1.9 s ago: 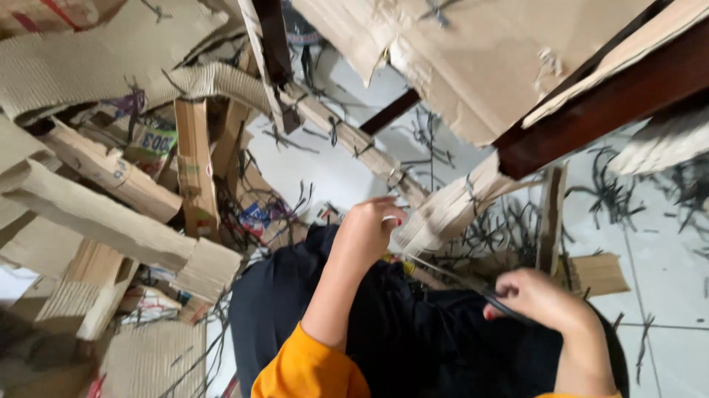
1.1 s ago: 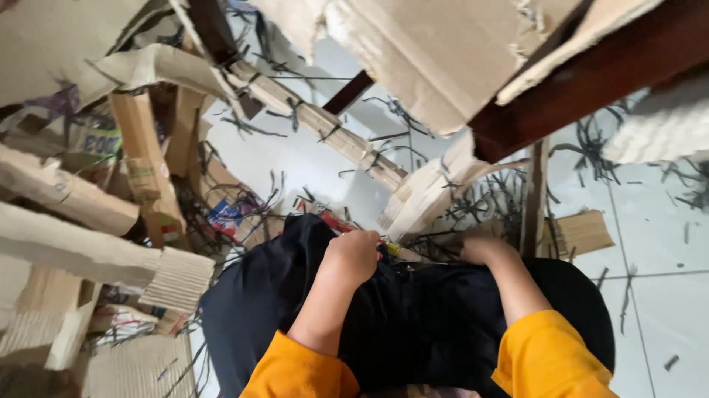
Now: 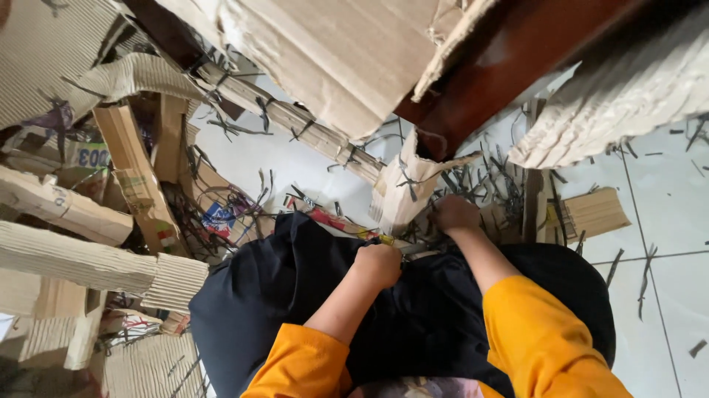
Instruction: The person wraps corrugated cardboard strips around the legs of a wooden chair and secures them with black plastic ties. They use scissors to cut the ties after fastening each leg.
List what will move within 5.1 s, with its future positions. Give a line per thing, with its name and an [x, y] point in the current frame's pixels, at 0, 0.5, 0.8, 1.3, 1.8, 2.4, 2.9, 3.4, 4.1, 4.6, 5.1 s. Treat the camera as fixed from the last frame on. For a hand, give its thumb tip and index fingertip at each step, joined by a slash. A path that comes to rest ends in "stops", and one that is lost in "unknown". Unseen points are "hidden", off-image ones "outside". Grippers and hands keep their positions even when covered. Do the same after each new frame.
black plastic tie: hidden hidden hidden hidden [239, 221] [303, 227] [362, 221] [420, 236] [419, 234] [486, 270] [455, 217]
left hand: [395, 267]/[388, 271] [405, 262]/[398, 263] [398, 259]/[396, 248] [357, 239]/[365, 230] [336, 239]/[330, 220] [280, 225]/[280, 221] [360, 229]/[350, 246] [419, 234]/[413, 245] [412, 225]/[409, 227] [407, 228]/[393, 200] [411, 228]/[393, 182]
right hand: [434, 209]/[439, 216] [470, 211]/[481, 210] [416, 258]/[425, 263] [348, 238]/[347, 241] [245, 228]/[240, 221] [319, 214]/[317, 212] [395, 260]/[394, 261] [440, 252]/[437, 242] [440, 252]/[436, 252] [537, 227]/[538, 218] [491, 207]/[492, 197]

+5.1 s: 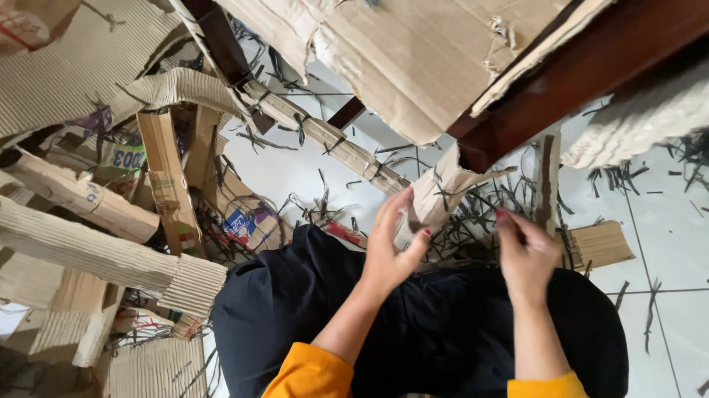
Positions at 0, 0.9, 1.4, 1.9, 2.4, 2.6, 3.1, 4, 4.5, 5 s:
black plastic tie: [465, 224] [451, 202] [426, 229] [431, 228] [426, 232] [440, 241] [447, 239] [429, 235] [424, 224] [427, 231]
left hand: [425, 231]/[410, 187] [382, 174]/[371, 163] [373, 240]/[385, 236] [414, 233]/[417, 234] [407, 246]/[417, 250] [437, 236]/[443, 242] [444, 234]/[454, 231] [433, 231]/[420, 224] [425, 230]/[415, 225] [429, 241]/[418, 231]
right hand: [498, 218]/[500, 209] [458, 196]/[448, 194] [456, 214]/[446, 212] [441, 237]/[443, 237] [447, 233]/[446, 238] [441, 237]/[442, 237] [448, 243]/[447, 244] [439, 241]/[436, 249] [432, 225]/[431, 223] [432, 238]/[432, 236]

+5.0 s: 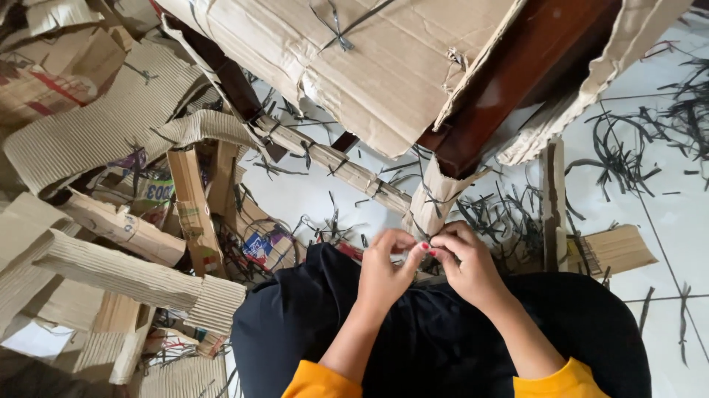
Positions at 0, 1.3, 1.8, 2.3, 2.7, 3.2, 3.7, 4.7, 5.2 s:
black plastic tie: [425, 240] [442, 237] [436, 233] [440, 226] [439, 225] [436, 225] [428, 228] [430, 224] [430, 218]
left hand: [427, 250]/[416, 241] [434, 241]/[442, 239] [437, 240]/[440, 238] [431, 233]/[438, 217] [432, 237]/[419, 201] [438, 238]/[418, 199] [435, 237]/[413, 205] [436, 231]/[436, 231] [427, 228]/[425, 229]
right hand: [431, 247]/[432, 245] [453, 243]/[450, 238] [438, 251]/[440, 242] [450, 241]/[441, 229] [455, 237]/[449, 230] [446, 225]/[444, 222] [438, 232]/[445, 232] [443, 233]/[441, 232] [454, 209]/[449, 207]

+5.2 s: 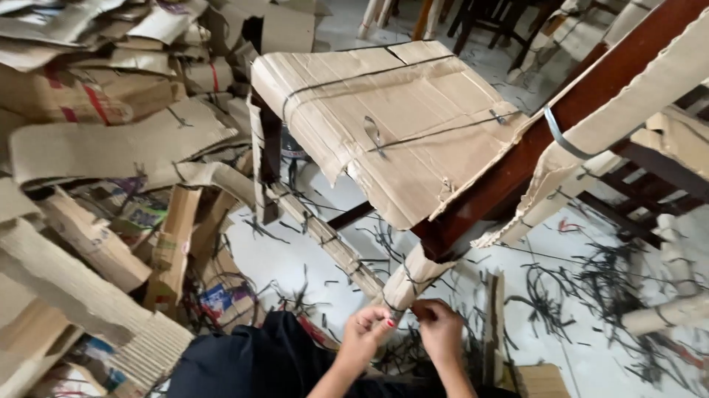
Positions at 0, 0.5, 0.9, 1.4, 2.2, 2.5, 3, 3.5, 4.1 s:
black-handled scissors: hidden hidden hidden hidden hidden hidden [471, 393] [431, 374] [427, 359]
left hand: [394, 318]/[392, 319] [401, 318]/[405, 322] [392, 321]/[406, 324] [386, 321]/[399, 322] [389, 324]/[397, 322] [377, 323]/[395, 319] [381, 316]/[393, 317] [378, 317]/[387, 318] [380, 323]/[385, 330]
right hand: [419, 308]/[415, 305] [419, 328]/[416, 326] [395, 351]/[398, 357] [386, 383]/[402, 364] [429, 364]/[423, 361] [426, 350]/[422, 352] outside outside [468, 380]/outside

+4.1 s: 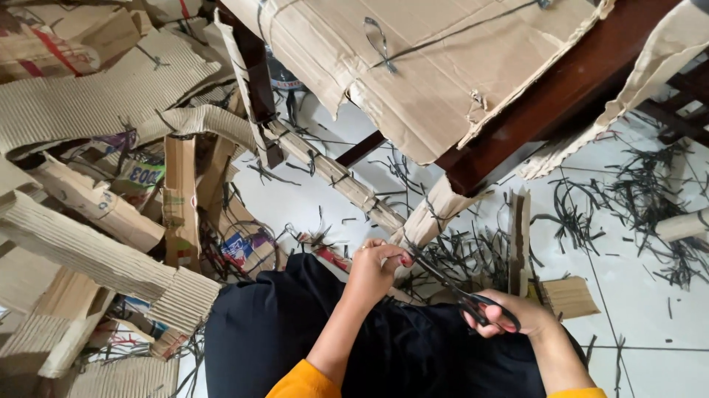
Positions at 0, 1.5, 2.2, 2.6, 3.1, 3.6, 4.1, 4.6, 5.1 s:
black-handled scissors: [455, 291] hidden hidden hidden [415, 299] stops
black plastic tie: hidden hidden [284, 242] [322, 228] [393, 264] [389, 272] [424, 277] [449, 284] [428, 271]
left hand: [402, 257]/[409, 263] [401, 312]/[392, 304] [375, 279]/[362, 266] [382, 268]/[367, 253] [390, 275]/[357, 227] [394, 254]/[366, 236] [395, 258]/[387, 254] [381, 254]/[370, 245] [388, 259]/[371, 248]
right hand: [498, 307]/[473, 325] [372, 300]/[367, 295] [289, 254]/[286, 255] [326, 228]/[324, 229] [413, 251]/[412, 254] [417, 289]/[414, 280] [430, 292]/[421, 284] [490, 270]/[492, 269] [454, 251]/[451, 260]

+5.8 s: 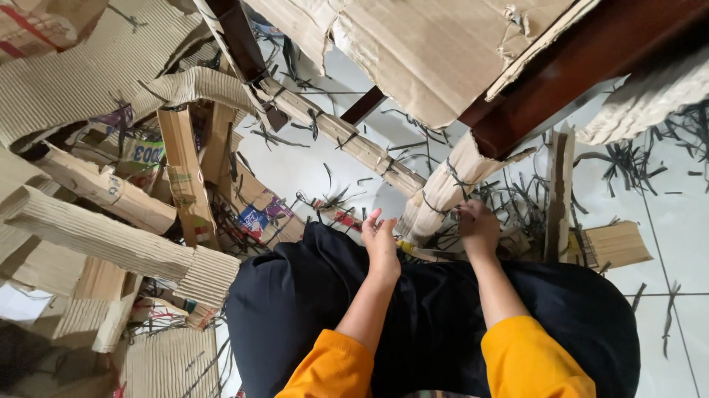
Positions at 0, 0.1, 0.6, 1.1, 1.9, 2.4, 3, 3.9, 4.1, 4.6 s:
black plastic tie: [445, 224] [445, 225] [444, 224] [398, 237] [387, 241] [415, 238] [430, 245] [413, 239] [423, 244] [419, 238]
left hand: [392, 220]/[376, 212] [392, 221]/[376, 213] [388, 209]/[388, 199] [384, 224]/[386, 231] [379, 247]/[367, 246] [419, 265]/[416, 262] [427, 245]/[434, 242] [405, 230]/[402, 221] [418, 242]/[413, 239] [399, 245]/[404, 249]
right hand: [465, 207]/[459, 204] [464, 208]/[459, 205] [454, 205]/[456, 214] [442, 208]/[441, 209] [405, 210]/[438, 203] [421, 233]/[430, 216] [433, 250]/[436, 260] [418, 245]/[420, 244] [421, 246]/[419, 241] [440, 226]/[435, 228]

